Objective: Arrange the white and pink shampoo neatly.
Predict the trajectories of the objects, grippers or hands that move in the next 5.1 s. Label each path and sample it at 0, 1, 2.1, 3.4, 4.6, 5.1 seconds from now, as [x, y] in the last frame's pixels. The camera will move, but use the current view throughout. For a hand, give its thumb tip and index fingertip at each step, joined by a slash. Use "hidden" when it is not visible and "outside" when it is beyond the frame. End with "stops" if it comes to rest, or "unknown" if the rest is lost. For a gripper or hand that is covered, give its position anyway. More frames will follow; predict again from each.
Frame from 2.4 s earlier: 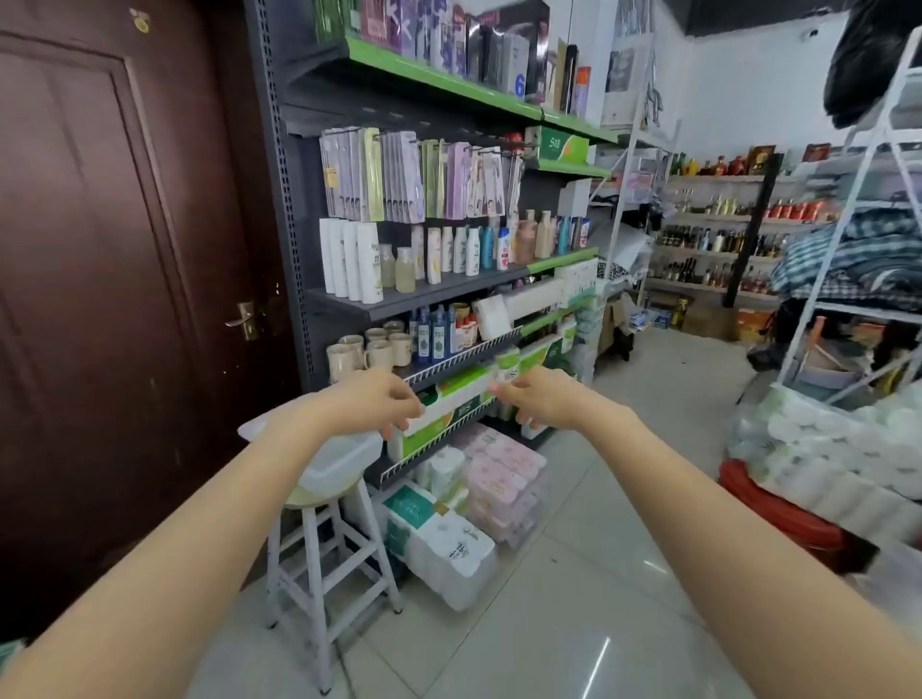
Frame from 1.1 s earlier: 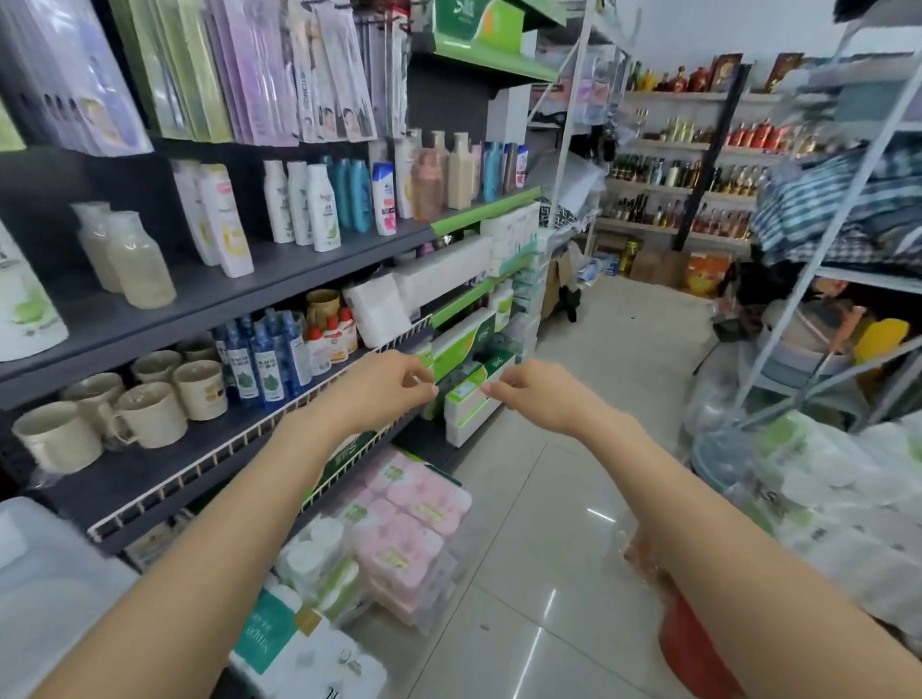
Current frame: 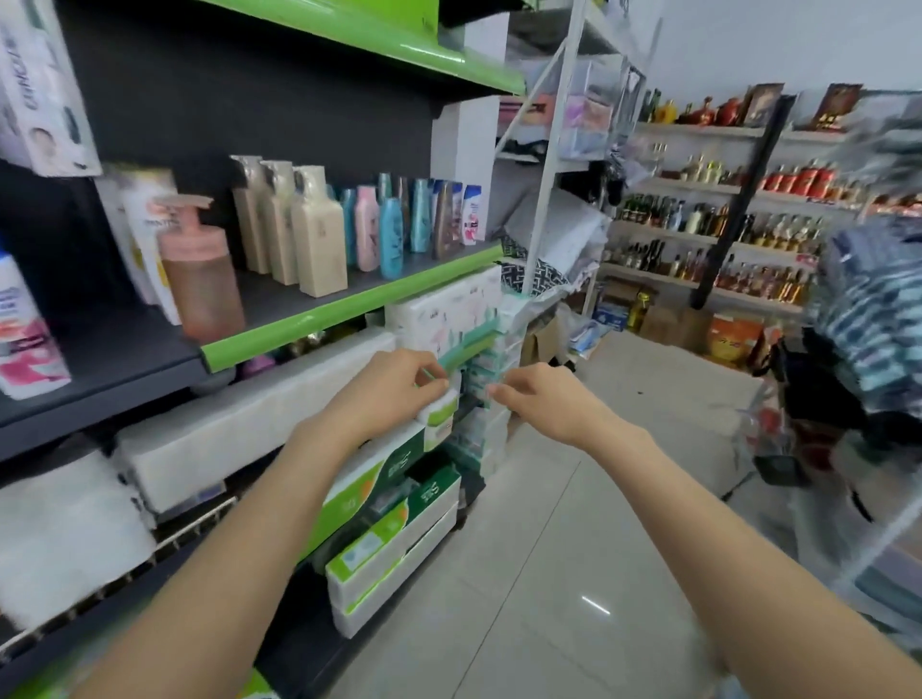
white and pink shampoo bottle with blue cap: [471, 215] [471, 215] [475, 213] [485, 200] [479, 197] [477, 199]
left hand: [447, 381]/[447, 379] [502, 247]/[499, 248] [474, 207]/[460, 192] [495, 201]/[484, 197] [483, 198]/[484, 200] [483, 201]/[478, 194]
right hand: [483, 383]/[516, 408] [518, 250]/[518, 261] [480, 201]/[475, 196] [489, 180]/[481, 183] stops

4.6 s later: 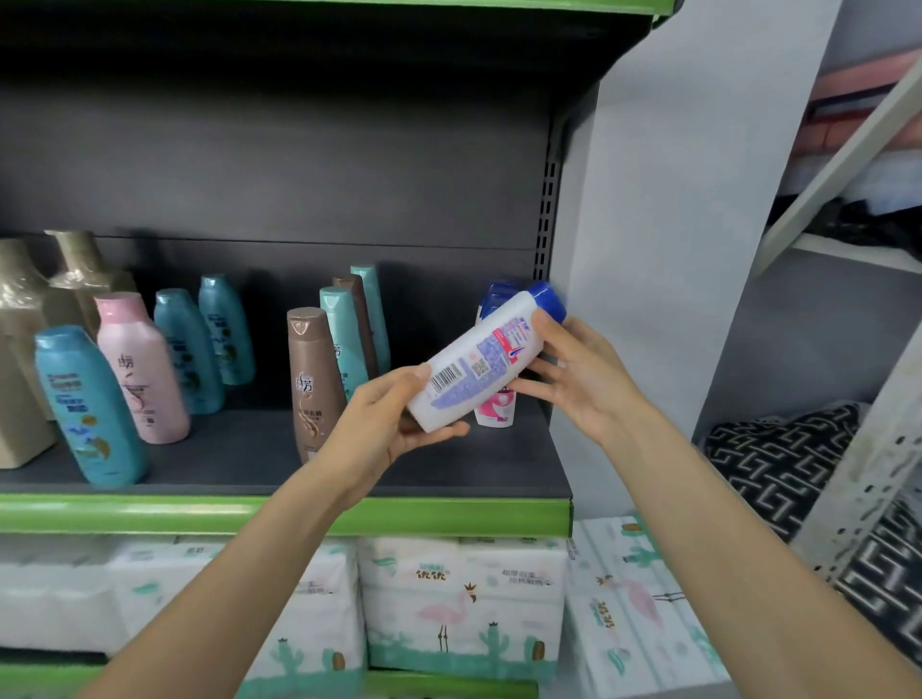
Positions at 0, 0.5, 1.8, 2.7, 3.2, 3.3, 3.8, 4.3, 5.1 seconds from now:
white and pink shampoo bottle with blue cap: [484, 359] [483, 362] [499, 384] [504, 396] stops
white and pink shampoo bottle with blue cap: [497, 404] [497, 404] [497, 404] [497, 404] [497, 404] [497, 404] [486, 334] [474, 262] [482, 288]
left hand: [430, 371]/[457, 374] [429, 378]/[424, 356] [509, 405]/[487, 357] [505, 372]/[497, 316] [476, 303]/[476, 289] [491, 314]/[485, 296] [491, 319]/[488, 299] [477, 308]/[450, 228] [460, 336]/[450, 290]
right hand: [527, 317]/[526, 328] [543, 327]/[536, 329] [515, 325]/[520, 293] [511, 351]/[512, 320] [532, 294]/[528, 286] [521, 303]/[521, 292] [501, 313]/[501, 297] [511, 217]/[510, 217] [526, 228]/[517, 246]

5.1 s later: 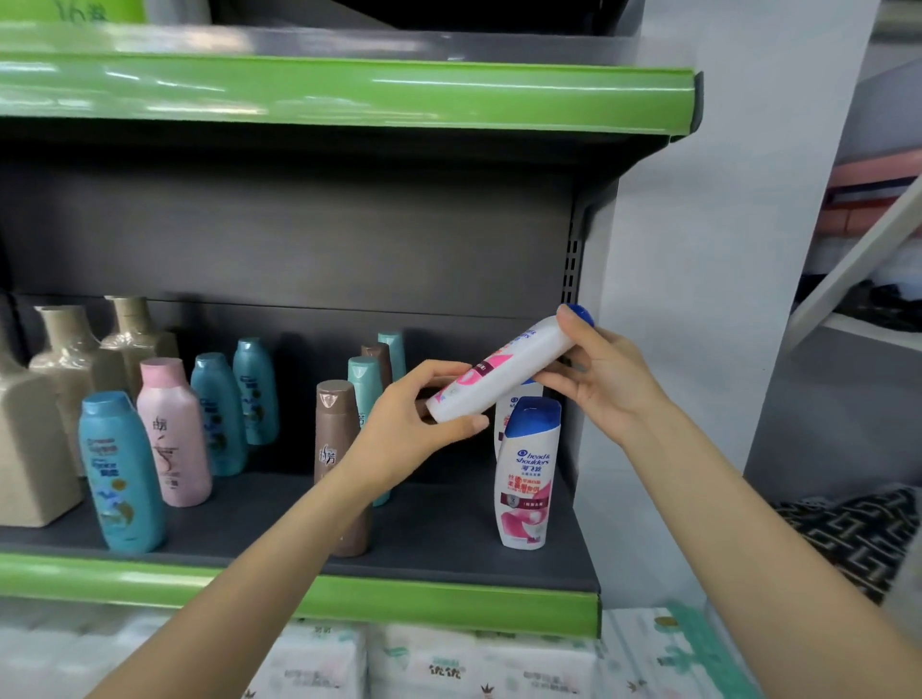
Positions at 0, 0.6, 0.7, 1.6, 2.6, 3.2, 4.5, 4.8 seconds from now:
white and pink shampoo bottle with blue cap: [507, 368] [495, 375] [498, 376] [530, 376] [541, 349] [532, 389] [508, 417] [508, 417]
white and pink shampoo bottle with blue cap: [511, 405] [511, 405] [511, 405] [511, 405] [511, 405] [511, 405] [525, 382] [512, 373]
left hand: [484, 415]/[476, 369] [438, 386]/[454, 386] [441, 387]/[454, 381] [470, 400]/[474, 379] [511, 376]/[505, 339] [510, 401]/[509, 384] [514, 376]/[509, 355] [495, 351]/[488, 325]
right hand: [551, 311]/[542, 325] [544, 341]/[545, 341] [548, 339]/[547, 342] [566, 328]/[558, 322] [548, 331]/[550, 312] [527, 406]/[517, 382] [539, 379]/[535, 374] [534, 370]/[531, 360]

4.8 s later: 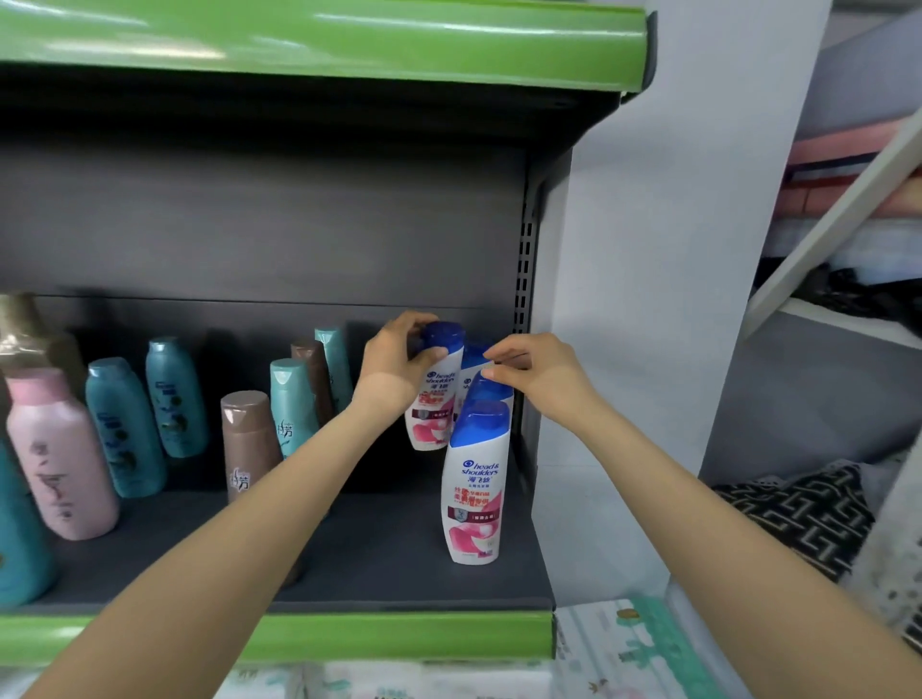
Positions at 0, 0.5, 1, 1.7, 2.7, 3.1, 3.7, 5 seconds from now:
white and pink shampoo bottle with blue cap: [435, 388] [372, 393] [386, 408] [401, 390] [416, 383] [417, 373] [441, 365] [454, 399]
left hand: [441, 347]/[434, 319] [396, 314]/[392, 273] [396, 418]/[381, 351] [380, 444]/[350, 366] [363, 398]/[367, 376] [368, 404]/[362, 365] [412, 412]/[385, 346] [459, 383]/[451, 359]
right hand: [483, 368]/[481, 356] [402, 348]/[402, 316] [430, 337]/[444, 324] [464, 339]/[483, 318] [478, 328]/[500, 323] [489, 334]/[490, 323] [488, 326]/[502, 305] [478, 389]/[474, 369]

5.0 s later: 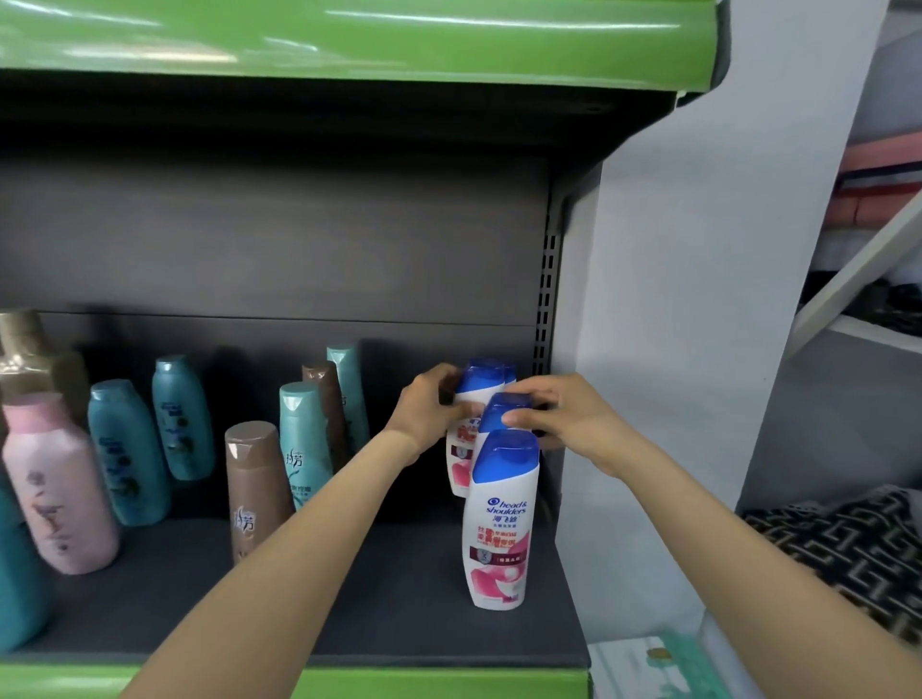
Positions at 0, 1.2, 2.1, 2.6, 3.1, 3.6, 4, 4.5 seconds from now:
white and pink shampoo bottle with blue cap: [474, 424] [480, 412] [479, 404] stops
white and pink shampoo bottle with blue cap: hidden [499, 370] [497, 372] [520, 333] [486, 330] [456, 371] [461, 363] [466, 366]
left hand: [479, 407]/[470, 379] [478, 393]/[495, 371] [477, 385]/[486, 371] [464, 356]/[468, 326] [459, 368]/[423, 303] [415, 430]/[386, 354] [396, 395]/[394, 367] [377, 359]/[409, 391]
right hand: [501, 415]/[496, 393] [505, 405]/[499, 388] [507, 369]/[497, 366] [542, 299]/[543, 276] [554, 298]/[552, 283] [546, 326]/[531, 335] [541, 321]/[522, 314] [537, 326]/[527, 318]

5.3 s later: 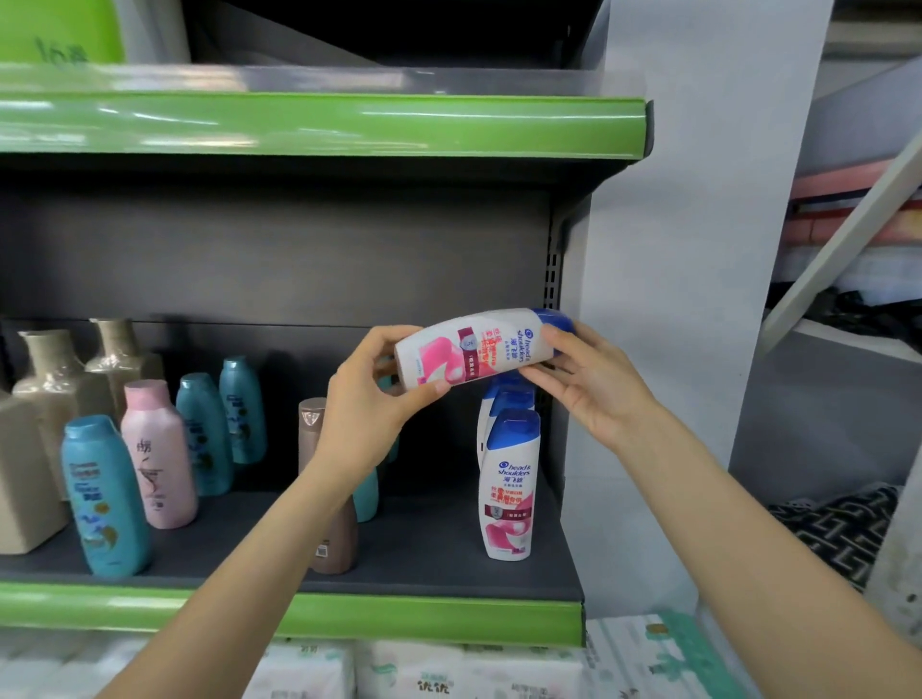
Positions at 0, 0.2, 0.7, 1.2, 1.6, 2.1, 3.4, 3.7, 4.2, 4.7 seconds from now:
white and pink shampoo bottle with blue cap: [481, 350] [486, 361] [489, 357] [513, 339] [511, 322] [473, 355] [471, 409] [483, 386] [492, 371] [510, 369]
left hand: [446, 382]/[425, 335] [454, 391]/[444, 346] [448, 379]/[436, 347] [488, 372]/[472, 346] [500, 344]/[489, 308] [467, 361]/[460, 332] [476, 370]/[475, 356] [484, 369]/[491, 357] [490, 361]/[497, 355] [466, 348]/[472, 347]
right hand: [540, 329]/[534, 315] [543, 323]/[538, 329] [547, 335]/[539, 322] [549, 303]/[551, 300] [505, 302]/[531, 287] [510, 356]/[506, 348] [504, 376]/[501, 368] [505, 377]/[503, 369] [505, 376]/[501, 366] [512, 345]/[506, 338]

